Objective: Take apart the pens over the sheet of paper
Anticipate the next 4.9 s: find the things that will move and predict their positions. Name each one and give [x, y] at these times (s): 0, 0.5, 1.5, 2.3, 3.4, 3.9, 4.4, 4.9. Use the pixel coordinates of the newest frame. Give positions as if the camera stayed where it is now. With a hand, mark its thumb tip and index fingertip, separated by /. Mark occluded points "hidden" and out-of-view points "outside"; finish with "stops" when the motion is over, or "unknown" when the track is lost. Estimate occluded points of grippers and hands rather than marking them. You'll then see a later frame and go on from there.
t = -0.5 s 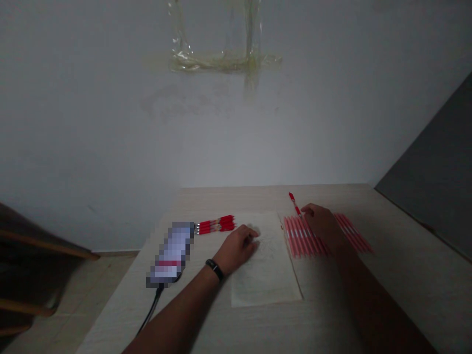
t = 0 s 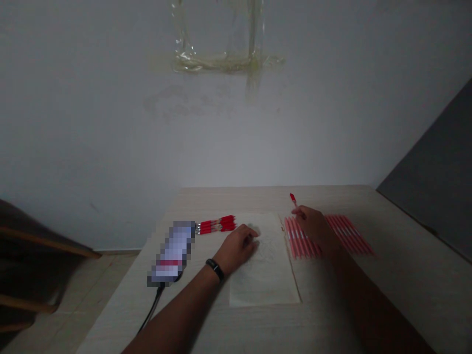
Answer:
red click pen: hidden hidden [219, 230] [245, 235] [254, 236] stops
left hand: [256, 244]/[258, 239] [228, 233]/[231, 232] [229, 231]/[234, 231] [241, 219]/[235, 216] [255, 238]/[258, 240] [255, 236]/[256, 236] stops
right hand: [298, 216]/[292, 215] [273, 240]/[266, 241] [272, 241]/[266, 242] [266, 243]/[265, 243] [269, 231]/[271, 240] [270, 229]/[270, 233] stops

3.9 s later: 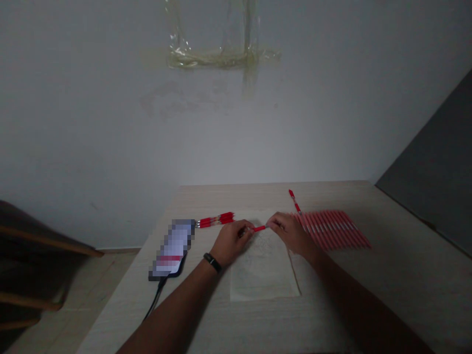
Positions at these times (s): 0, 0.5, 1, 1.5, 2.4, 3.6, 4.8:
small silver pen tip: hidden hidden hidden [275, 223] [270, 229] [276, 232] [276, 235]
right hand: [269, 225]/[269, 229] [270, 224]/[271, 228] [270, 225]/[271, 229] [277, 224]/[276, 224] [270, 230]/[270, 231] [273, 235]/[272, 233] [279, 234]/[277, 235]

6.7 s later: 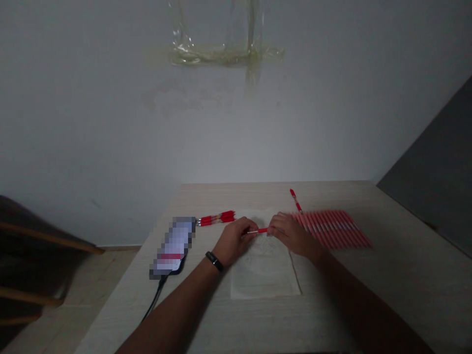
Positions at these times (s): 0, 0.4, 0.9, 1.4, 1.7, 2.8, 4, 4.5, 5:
red click pen: [254, 232] [255, 233] [254, 237] [254, 236] [255, 234] [257, 249] [250, 225] [252, 233] [253, 232]
left hand: [257, 235]/[257, 233] [257, 235]/[257, 235] [258, 240]/[256, 242] [261, 241]/[258, 240] [266, 238]/[263, 234] [265, 241]/[268, 250] [256, 226]/[254, 228] [257, 233]/[258, 230] [256, 233]/[258, 228]
right hand: [267, 231]/[272, 237] [266, 231]/[272, 239] [264, 236]/[272, 240] [266, 233]/[272, 239] [269, 226]/[270, 239] [271, 230]/[274, 246] [275, 220]/[270, 214] [268, 226]/[269, 229] [269, 226]/[271, 232]

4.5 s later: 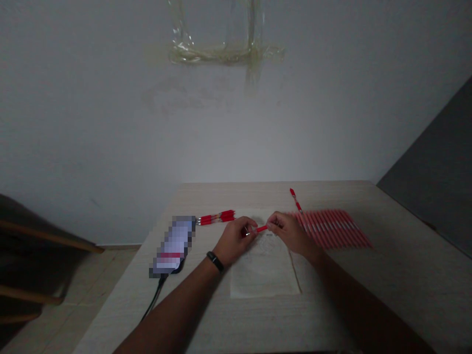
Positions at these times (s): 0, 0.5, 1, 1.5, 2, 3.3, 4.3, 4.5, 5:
red click pen: [252, 232] [252, 231] [252, 231] [253, 230] [251, 230] [241, 228] stops
red pen grip section: hidden hidden hidden hidden [267, 225] [280, 221] [262, 235] stops
left hand: [257, 233]/[258, 229] [256, 232]/[258, 227] [256, 232]/[257, 227] [255, 232]/[256, 230] [253, 230]/[257, 228] [249, 228]/[252, 227] [244, 226]/[247, 218] [244, 226]/[248, 218] [246, 229]/[250, 222]
right hand: [268, 225]/[268, 228] [269, 225]/[271, 231] [269, 225]/[272, 230] [269, 226]/[271, 230] [272, 227]/[270, 226] [275, 223]/[273, 221] [261, 238]/[254, 233] [261, 238]/[256, 234] [272, 232]/[271, 230]

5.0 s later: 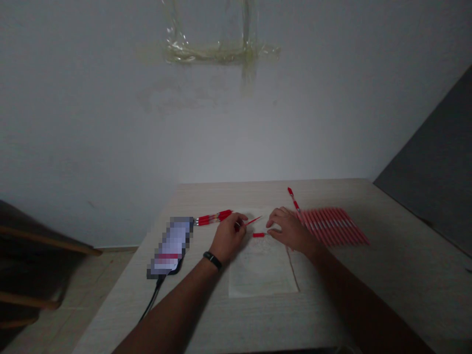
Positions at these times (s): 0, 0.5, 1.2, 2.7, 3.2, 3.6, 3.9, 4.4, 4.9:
red click pen: [238, 226] [238, 227] [242, 231] [234, 225] [236, 225] [241, 228] [251, 230] [251, 228] [247, 222]
thin red ink refill: [252, 221] [253, 221] [260, 227] [267, 239] stops
left hand: [244, 228]/[248, 221] [244, 228]/[248, 221] [250, 233]/[253, 227] [240, 225]/[245, 216] [242, 227]/[247, 218] [249, 227]/[254, 220] [257, 231]/[259, 223] [252, 222]/[256, 220] [254, 228]/[252, 216]
right hand: [270, 231]/[269, 229] [270, 233]/[270, 234] [267, 229]/[265, 227] [271, 239]/[271, 240] [269, 238]/[271, 238] [272, 220]/[271, 225] [263, 231]/[261, 228] [263, 228]/[264, 228] [259, 234]/[261, 232]

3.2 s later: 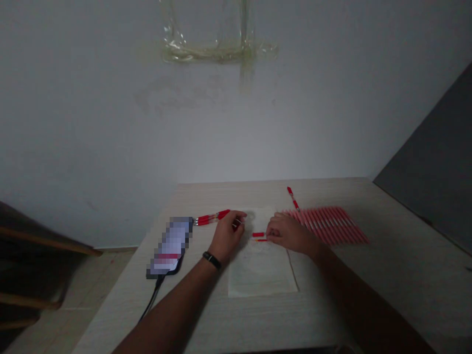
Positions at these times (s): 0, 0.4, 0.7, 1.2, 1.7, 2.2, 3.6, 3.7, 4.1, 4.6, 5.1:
red click pen: [235, 225] [240, 228] [250, 230] [251, 227] [246, 222] [247, 221] [242, 226] [244, 227] [259, 247] [261, 254] [261, 254]
small red pen plunger rod: hidden hidden hidden hidden hidden hidden [268, 219] [269, 217] [269, 219] [268, 225] [263, 233]
left hand: [241, 226]/[246, 218] [249, 227]/[253, 219] [257, 231]/[258, 222] [251, 222]/[256, 219] [253, 227]/[251, 216] [253, 226]/[252, 215] [252, 228]/[245, 226] [254, 230]/[248, 229] [262, 253]/[269, 241] [261, 262]/[261, 254] [260, 241]/[259, 242]
right hand: [268, 238]/[270, 237] [271, 219]/[271, 225] [262, 231]/[261, 228] [262, 227]/[264, 227] [258, 234]/[261, 232] [257, 240]/[258, 233] [269, 223]/[269, 223] [270, 221]/[270, 222] [271, 223]/[271, 223] [270, 228]/[271, 229] [268, 237]/[268, 236]

